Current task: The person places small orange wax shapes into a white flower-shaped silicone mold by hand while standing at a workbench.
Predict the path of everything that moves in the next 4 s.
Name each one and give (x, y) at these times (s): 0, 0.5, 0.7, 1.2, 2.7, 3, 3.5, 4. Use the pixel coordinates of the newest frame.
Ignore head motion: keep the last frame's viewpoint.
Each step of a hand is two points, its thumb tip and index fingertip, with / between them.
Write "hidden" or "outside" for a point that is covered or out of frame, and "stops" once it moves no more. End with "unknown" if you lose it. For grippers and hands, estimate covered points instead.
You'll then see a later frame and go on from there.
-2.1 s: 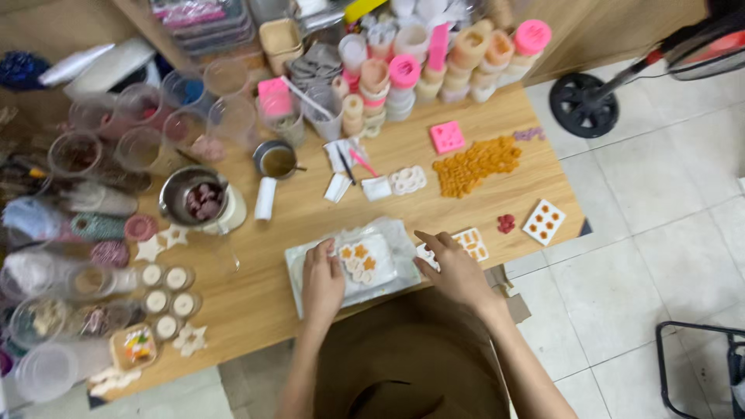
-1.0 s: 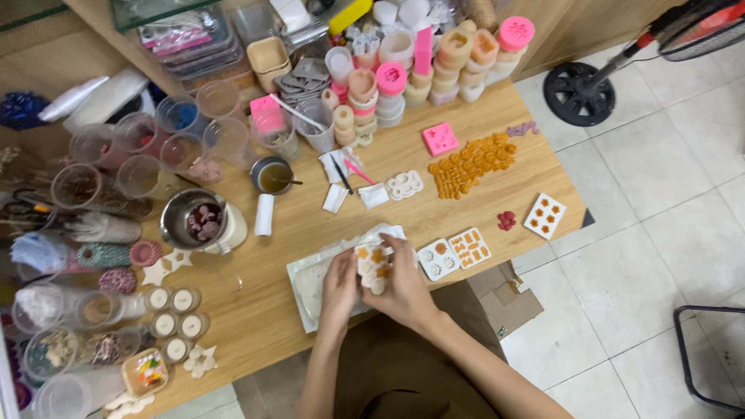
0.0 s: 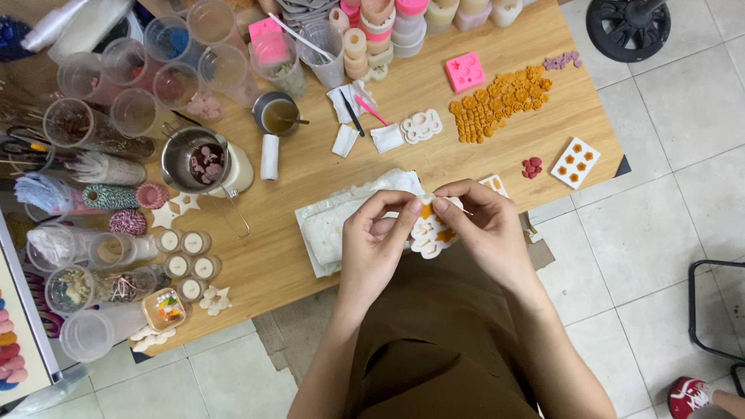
white flower-shaped silicone mold: (430, 228) (431, 238) (434, 244) (431, 249) (412, 229) (421, 225) (434, 214) (445, 209)
small orange wax flower: (425, 211) (425, 217) (426, 219) (423, 220) (536, 128) (546, 112) (561, 86) (558, 84)
orange wax flower: (442, 213) (443, 227) (445, 233) (442, 235) (419, 215) (427, 211) (439, 199) (451, 196)
orange wax flower: (445, 235) (447, 249) (448, 256) (445, 257) (423, 235) (431, 232) (443, 220) (454, 217)
left hand: (416, 206)/(418, 203) (411, 203)/(414, 207) (412, 205)/(415, 209) (409, 209)/(417, 212) (393, 196)/(399, 206) (404, 194)/(409, 204) (418, 181)/(420, 191) (430, 176)/(432, 187)
right hand: (439, 203)/(434, 198) (442, 207)/(433, 208) (443, 209)/(431, 212) (439, 209)/(423, 215) (536, 135)/(538, 132) (562, 98)/(567, 93) (562, 99)/(565, 80) (556, 98)/(564, 79)

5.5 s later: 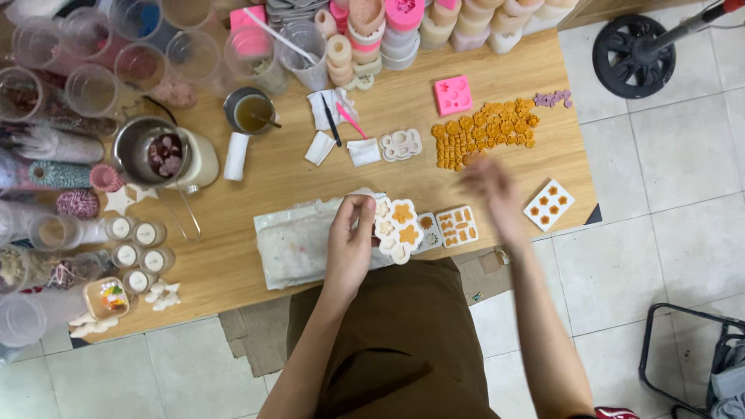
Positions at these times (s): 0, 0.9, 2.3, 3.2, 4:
white flower-shaped silicone mold: (396, 227) (381, 256) (379, 258) (381, 249) (377, 249)
orange wax flower: (403, 213) (374, 247) (371, 248) (408, 237) (514, 154)
orange wax flower: (409, 235) (391, 263) (389, 262) (392, 249) (389, 249)
left hand: (369, 203)/(377, 209) (369, 229)/(379, 233) (363, 226)/(374, 224) (363, 220)/(373, 225) (360, 226)/(369, 229)
right hand: (484, 168)/(468, 168) (397, 232)/(394, 237) (391, 227)/(386, 235) (404, 245)/(413, 215) (503, 160)/(522, 146)

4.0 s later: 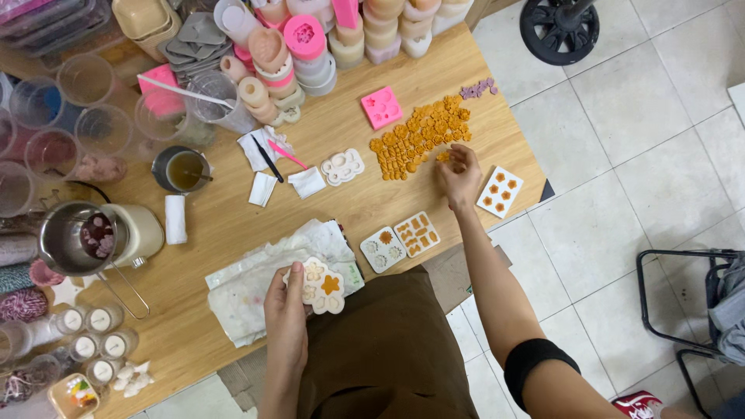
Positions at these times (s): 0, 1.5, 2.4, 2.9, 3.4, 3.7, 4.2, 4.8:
white flower-shaped silicone mold: (319, 286) (333, 273) (312, 300) (310, 317) (308, 319) (308, 321) (307, 325) (302, 311)
orange wax flower: (331, 284) (342, 267) (312, 288) (310, 300) (311, 303) (311, 304) (309, 308) (296, 294)
left hand: (294, 268)/(308, 267) (303, 263)/(315, 263) (296, 288)/(304, 282) (288, 303)/(301, 295) (285, 303)/(305, 293) (285, 300)/(310, 293) (285, 303)/(311, 297) (279, 293)/(296, 285)
right hand: (438, 164)/(453, 147) (436, 165)/(449, 147) (319, 274)/(321, 281) (320, 284)/(323, 293) (323, 284)/(317, 296) (323, 285)/(315, 300) (320, 288)/(311, 304) (301, 285)/(297, 271)

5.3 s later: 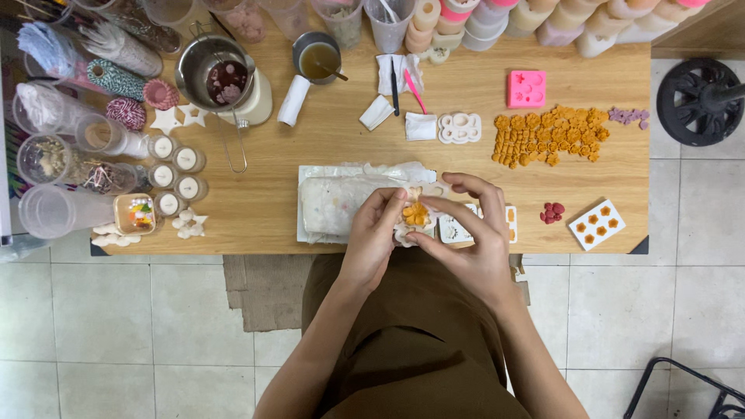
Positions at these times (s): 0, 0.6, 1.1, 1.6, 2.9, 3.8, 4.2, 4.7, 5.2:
white flower-shaped silicone mold: (412, 221) (411, 220) (396, 221) (401, 222) (421, 220) (423, 221) (422, 223) (429, 223) (430, 222)
orange wax flower: (414, 214) (416, 216) (400, 210) (428, 195) (567, 162) (565, 160) stops
left hand: (398, 191)/(411, 194) (401, 201)/(405, 201) (381, 199)/(388, 198) (395, 207)/(399, 197) (413, 210)/(412, 204) (413, 213)/(411, 207) (414, 211)/(411, 206) (421, 213)/(420, 208) (422, 211)/(422, 208)
right hand: (413, 236)/(423, 198) (411, 232)/(421, 203) (402, 226)/(404, 199) (425, 210)/(437, 181) (567, 167)/(581, 160) (574, 165)/(580, 160) (567, 164)/(575, 162) (566, 165)/(572, 160) (572, 163)/(575, 157)

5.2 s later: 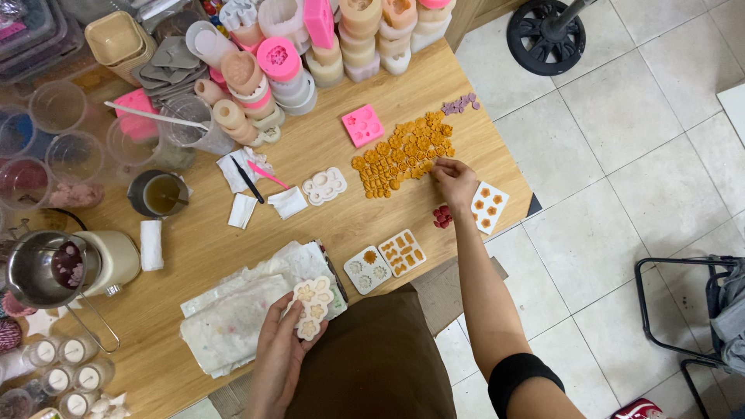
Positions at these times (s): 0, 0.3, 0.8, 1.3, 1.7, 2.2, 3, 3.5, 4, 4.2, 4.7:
white flower-shaped silicone mold: (311, 306) (312, 306) (315, 308) (312, 308) (311, 308) (299, 304) (414, 249) (361, 230) (337, 205) (337, 208) (344, 211)
left hand: (293, 304)/(302, 294) (295, 304)/(300, 291) (300, 305)/(305, 294) (295, 306)/(302, 295) (295, 306)/(301, 295) (269, 305)/(292, 289) (306, 329)/(318, 319) (329, 327)/(334, 319) (316, 321)/(322, 314) (320, 320)/(326, 313) (326, 324)/(332, 316)
right hand: (437, 169)/(439, 161) (440, 168)/(445, 161) (432, 177)/(443, 165) (429, 177)/(441, 165) (429, 178)/(441, 167) (424, 182)/(432, 171) (432, 261)/(427, 254) (378, 225)/(373, 218) (352, 195)/(354, 189) (353, 199)/(355, 192) (394, 213)/(398, 194)

